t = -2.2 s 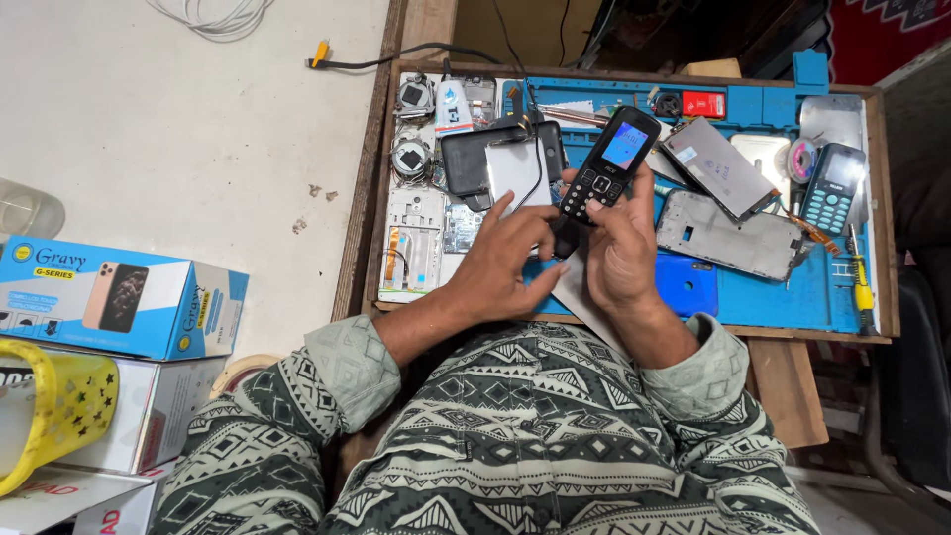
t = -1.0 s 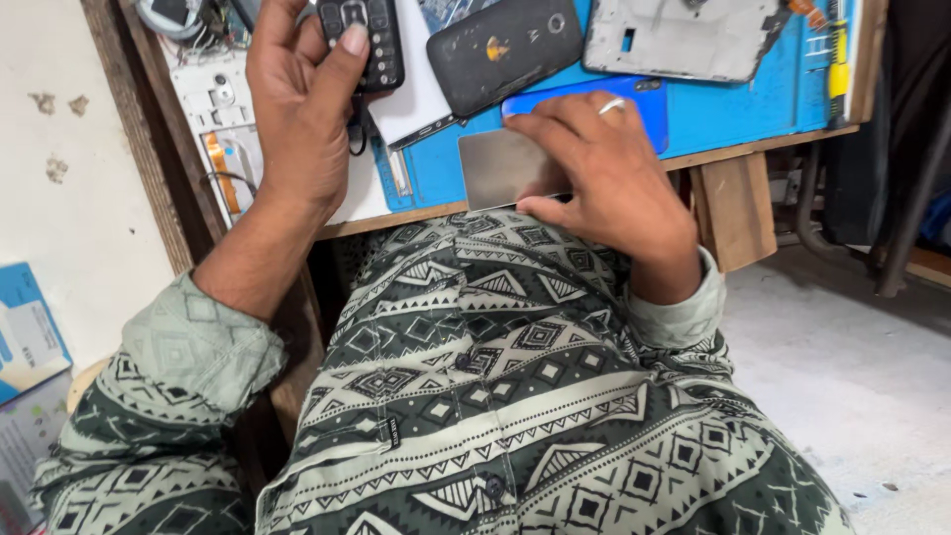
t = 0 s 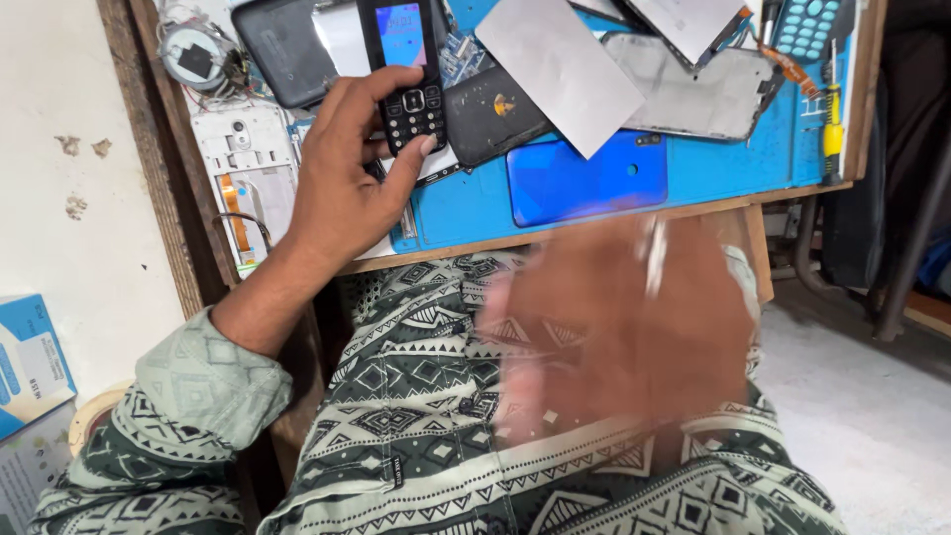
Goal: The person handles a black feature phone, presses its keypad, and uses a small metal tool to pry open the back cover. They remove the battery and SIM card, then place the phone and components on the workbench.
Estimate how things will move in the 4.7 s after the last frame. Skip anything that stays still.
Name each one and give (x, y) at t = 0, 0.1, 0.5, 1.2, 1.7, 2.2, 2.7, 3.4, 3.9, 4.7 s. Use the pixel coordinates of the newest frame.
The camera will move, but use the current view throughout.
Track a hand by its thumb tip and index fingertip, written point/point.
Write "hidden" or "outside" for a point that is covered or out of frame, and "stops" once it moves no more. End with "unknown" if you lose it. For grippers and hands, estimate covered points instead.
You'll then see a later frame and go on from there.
black feature phone: (406, 71) (401, 73) (351, 84) (256, 99) (189, 80) (97, 61) (95, 54) (119, 49) (125, 44) (57, 15)
left hand: (421, 140)/(406, 79) (416, 137)/(401, 79) (363, 129)/(350, 70) (286, 121)/(218, 59) (242, 104)/(128, 20) (146, 76)/(36, 24) (137, 69)/(6, 18) (184, 81)/(32, 12) (160, 61)/(51, 25) (129, 51)/outside
right hand: (516, 294)/(517, 260) (539, 433)/(516, 445) (605, 178)/(623, 138) (438, 151)/(443, 19) (363, 179)/(374, 60) (287, 226)/(269, 129) (316, 229)/(274, 204) (333, 219)/(319, 192) (333, 195)/(326, 168) (326, 209)/(326, 174)

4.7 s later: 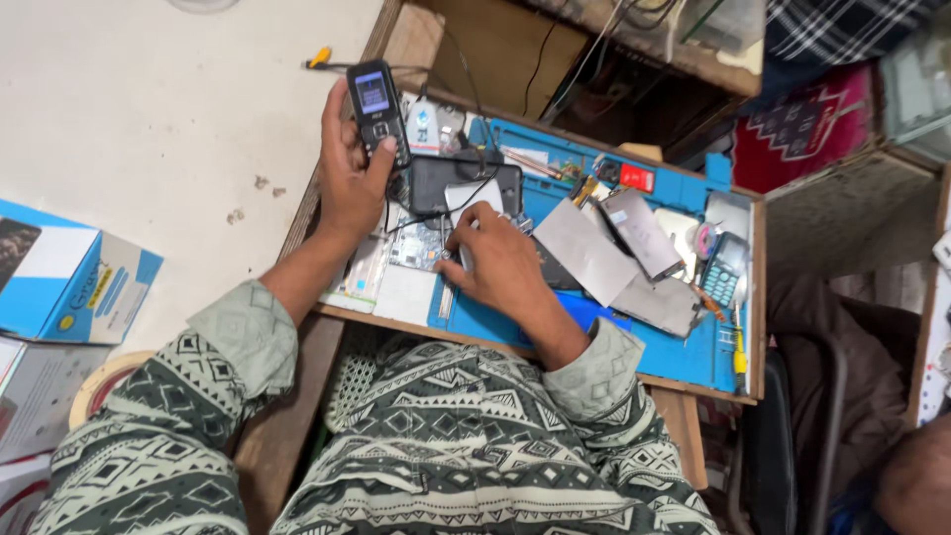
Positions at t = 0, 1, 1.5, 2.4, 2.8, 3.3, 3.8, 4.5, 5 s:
black feature phone: (379, 116) (355, 95) (311, 76) (382, 140) (406, 141) (440, 168) (448, 170) stops
thin metal tool: hidden (468, 234) (500, 232) (476, 279) (545, 238) (509, 212) (494, 210) (492, 214) (500, 222)
left hand: (392, 144)/(340, 78) (369, 124)/(314, 78) (329, 98)/(278, 47) (365, 132)/(356, 107) (422, 181)/(384, 101) (445, 202)/(437, 137) (469, 217)/(471, 196) (453, 193)/(448, 200) (451, 199)/(451, 206)
right hand: (441, 270)/(453, 249) (455, 255)/(464, 250) (501, 233)/(512, 234) (465, 251)/(469, 250) (574, 189)/(572, 178) (524, 214)/(514, 182) (499, 219)/(492, 202) (497, 219)/(500, 206) (506, 230)/(500, 213)

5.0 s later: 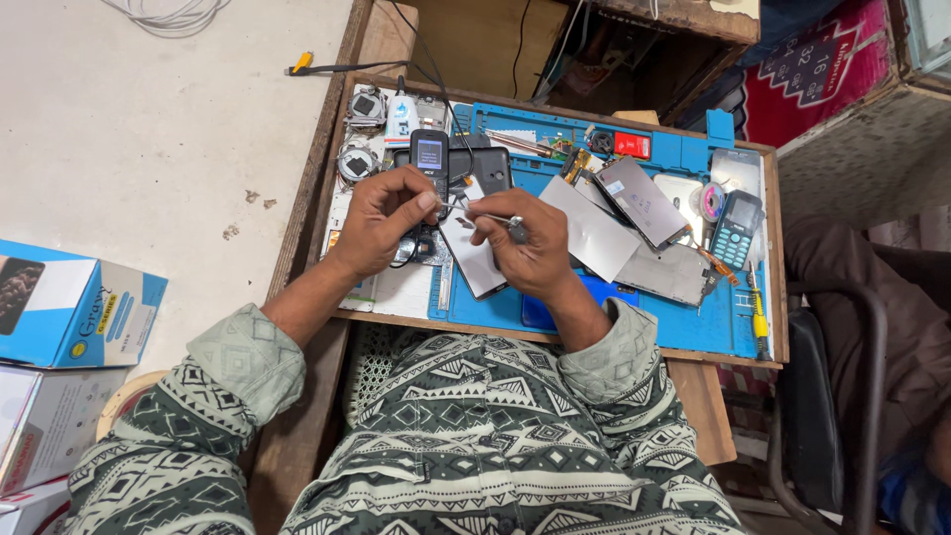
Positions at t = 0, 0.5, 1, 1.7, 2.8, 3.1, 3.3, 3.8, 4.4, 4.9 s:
thin metal tool: (478, 215) (309, 334) (300, 351) (288, 374) (383, 342) (405, 318) (465, 204) (476, 207) (498, 205) (475, 219)
left hand: (428, 198)/(431, 205) (415, 172)/(418, 176) (412, 170)/(416, 174) (398, 157)/(408, 166) (462, 236)/(462, 234) (453, 224)/(453, 226) (455, 229)/(459, 199) (461, 219)/(465, 210) (461, 227)/(457, 226) (457, 230)/(440, 247)
right hand: (483, 222)/(476, 206) (353, 350)/(326, 336) (319, 381)/(284, 366) (327, 384)/(291, 375) (375, 378)/(374, 369) (412, 320)/(408, 312) (475, 214)/(476, 203) (476, 214)/(477, 203) (504, 204)/(499, 196) (494, 216)/(492, 209)

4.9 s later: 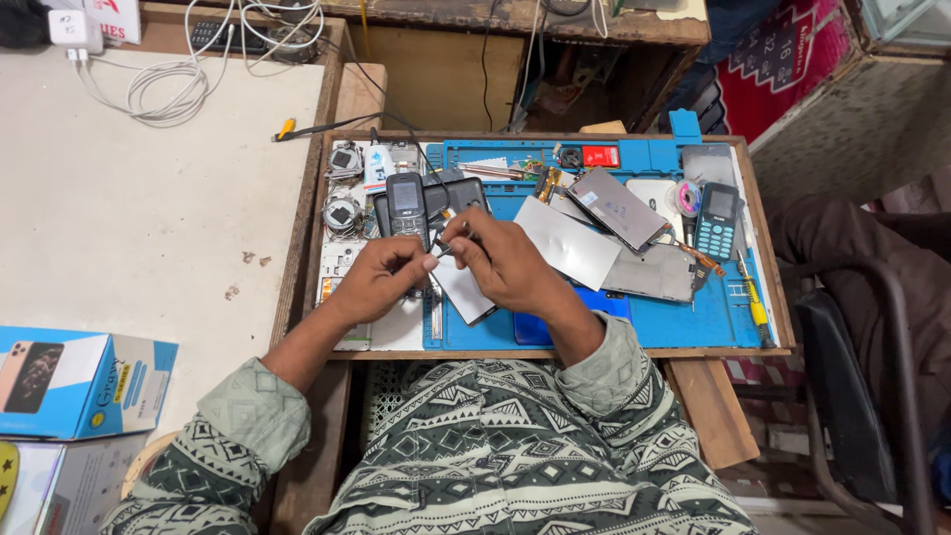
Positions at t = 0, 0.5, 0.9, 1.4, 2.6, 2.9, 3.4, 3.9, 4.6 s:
thin metal tool: (443, 247) (441, 237) (444, 226) (442, 228) (439, 234) (437, 233) (438, 241) (438, 268) hidden
left hand: (431, 260)/(419, 278) (410, 244)/(410, 253) (405, 237)/(405, 237) (404, 239)/(404, 233) (392, 239)/(394, 243) (406, 243)/(406, 235) (408, 245)/(406, 249) (418, 262)/(414, 258) (451, 321)/(454, 312)
right hand: (455, 241)/(453, 235) (457, 234)/(455, 232) (466, 222)/(460, 224) (464, 223)/(458, 230) (463, 230)/(453, 228) (462, 229)/(453, 230) (450, 247)/(444, 234) (447, 273)/(439, 271) outside

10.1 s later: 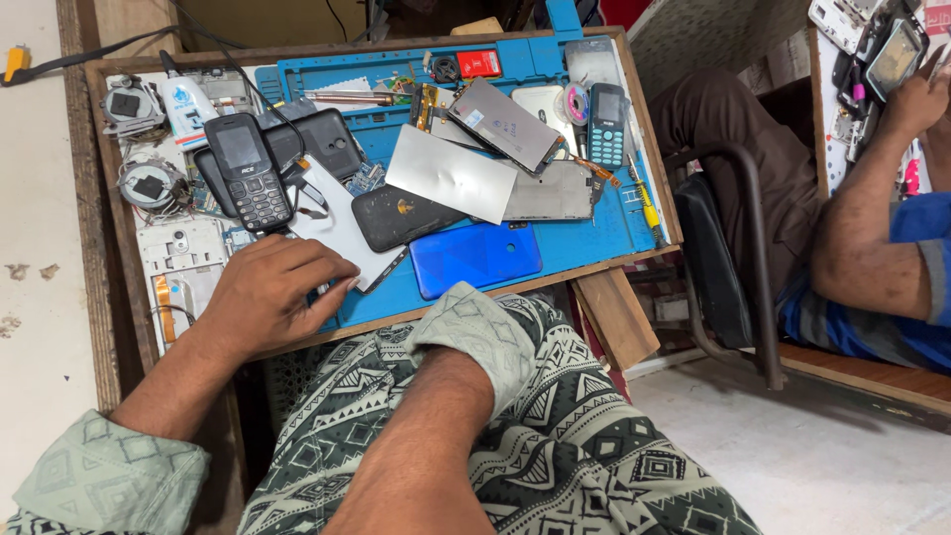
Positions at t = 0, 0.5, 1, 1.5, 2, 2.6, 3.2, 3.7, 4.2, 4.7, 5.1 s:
thin metal tool: hidden hidden hidden (133, 521) outside outside (105, 493) (120, 527) (120, 397) hidden hidden
left hand: (346, 285)/(348, 274) (345, 286)/(349, 274) (345, 281)/(347, 270) (328, 293)/(335, 269) (334, 279)/(333, 268) (336, 284)/(334, 272) (327, 294)/(337, 272) (327, 295)/(340, 274) (335, 289)/(343, 265) (337, 284)/(342, 252) (339, 286)/(344, 256)

